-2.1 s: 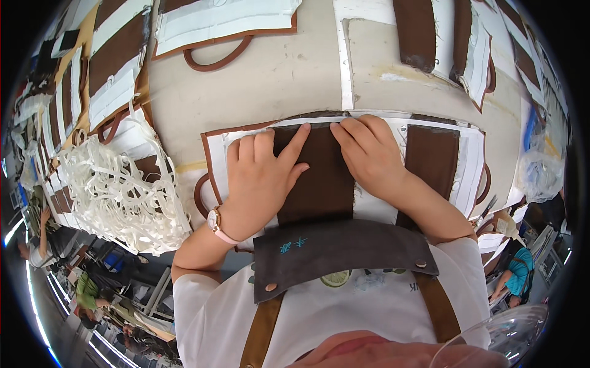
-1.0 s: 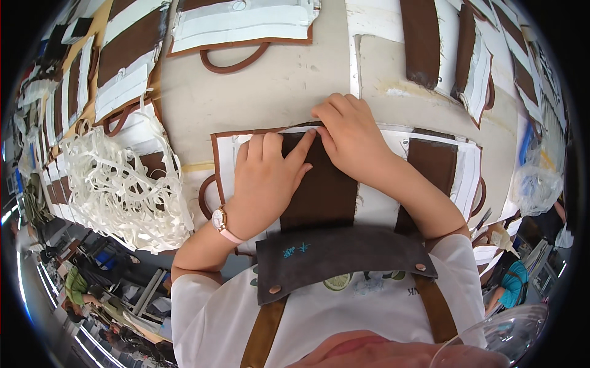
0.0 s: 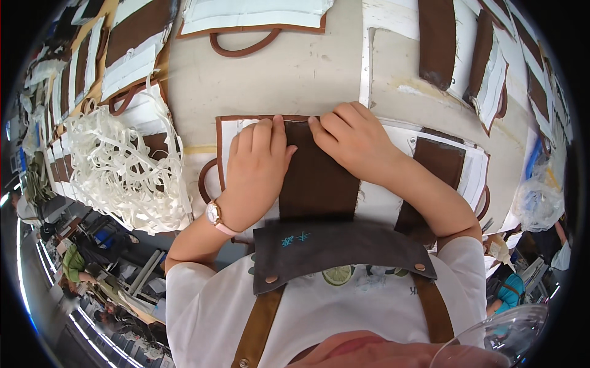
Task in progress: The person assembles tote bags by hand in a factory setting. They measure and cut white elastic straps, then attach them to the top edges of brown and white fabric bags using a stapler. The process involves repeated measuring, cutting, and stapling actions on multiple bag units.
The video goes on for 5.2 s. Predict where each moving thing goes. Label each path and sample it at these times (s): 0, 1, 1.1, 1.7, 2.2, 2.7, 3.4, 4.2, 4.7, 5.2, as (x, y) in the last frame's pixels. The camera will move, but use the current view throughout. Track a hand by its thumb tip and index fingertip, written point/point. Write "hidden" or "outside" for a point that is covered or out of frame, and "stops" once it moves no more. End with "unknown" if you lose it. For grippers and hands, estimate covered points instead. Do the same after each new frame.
brown and white striped tote bag panel: (374, 179) (377, 186) (376, 187) (356, 205) stops
left hand: (286, 150)/(287, 118) (316, 143)/(312, 115) (315, 142)/(309, 113) (270, 179)/(282, 152) (316, 163)/(319, 144) (336, 177)/(328, 150) (337, 169)/(341, 148) (356, 166)/(359, 145) (374, 175)/(382, 154) (376, 173)/(385, 150)
right hand: (330, 141)/(323, 130) (350, 132)/(340, 120) (351, 124)/(339, 115) (330, 144)/(321, 137) (340, 147)/(338, 145) (357, 150)/(352, 143) (375, 149)/(373, 145) (396, 159)/(386, 151) (405, 158)/(399, 149) (405, 162)/(403, 154)

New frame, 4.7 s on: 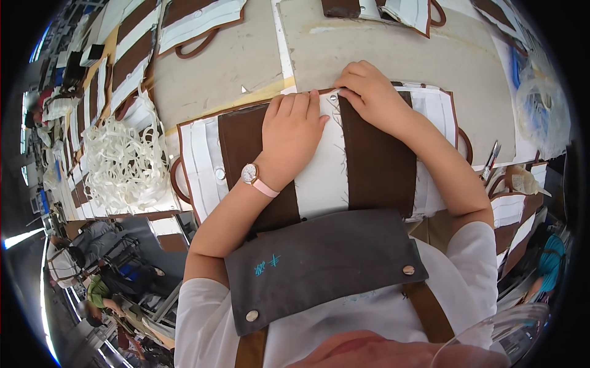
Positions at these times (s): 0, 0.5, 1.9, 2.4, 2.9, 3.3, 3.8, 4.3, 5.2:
left hand: (323, 119)/(318, 94) (325, 116)/(321, 90) (350, 122)/(347, 96) (350, 122)/(348, 95) (351, 123)/(353, 96) (350, 122)/(358, 98) stops
right hand: (348, 94)/(337, 87) (351, 99)/(344, 91) (378, 98)/(376, 91) (389, 105)/(384, 96) (389, 104)/(384, 95) (379, 99)/(380, 95) (378, 95)/(379, 92) (400, 114)/(393, 100) (396, 102)/(393, 96)

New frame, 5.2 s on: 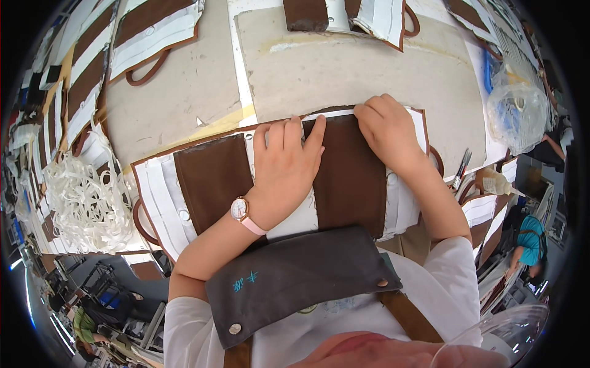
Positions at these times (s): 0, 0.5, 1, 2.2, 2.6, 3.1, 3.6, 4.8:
left hand: (316, 149)/(323, 120) (316, 149)/(321, 119) (307, 142)/(310, 116) (322, 145)/(324, 116) (335, 145)/(347, 120) (340, 142)/(352, 116) (341, 141)/(349, 116) (349, 134)/(357, 113)
right hand: (364, 120)/(361, 115) (336, 112)/(329, 106) (341, 132)/(328, 119) (354, 127)/(348, 121) (358, 113)/(358, 112) (367, 127)/(366, 123) (371, 121)/(360, 111) (384, 128)/(376, 118)

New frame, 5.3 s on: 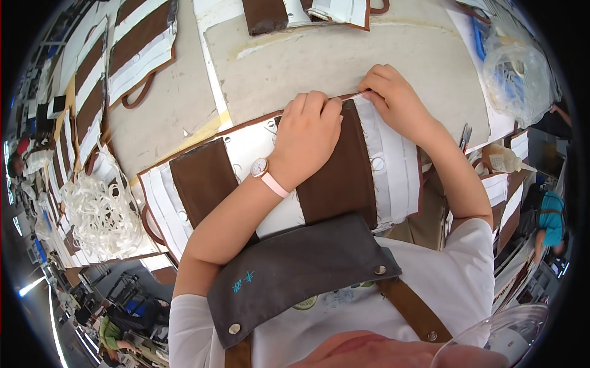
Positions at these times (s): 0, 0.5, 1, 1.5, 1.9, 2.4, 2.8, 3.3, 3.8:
brown and white striped tote bag panel: (267, 179) (267, 180) (268, 178) (268, 177) (269, 176) (269, 176) (270, 176) (275, 184) (278, 191)
left hand: (336, 118)/(342, 98) (338, 116)/(352, 95) (345, 112)/(353, 98) (353, 111)/(365, 96) (362, 115)/(370, 97) (363, 117)/(371, 99) (361, 117)/(370, 99) (356, 114)/(363, 94) (351, 108)/(358, 88)
right hand: (369, 91)/(365, 91) (380, 100)/(372, 94) (378, 92)/(375, 88) (392, 111)/(381, 95) (400, 108)/(392, 98) (404, 116)/(397, 106) (403, 121)/(394, 110) (430, 178)/(432, 173) (423, 195)/(434, 184)

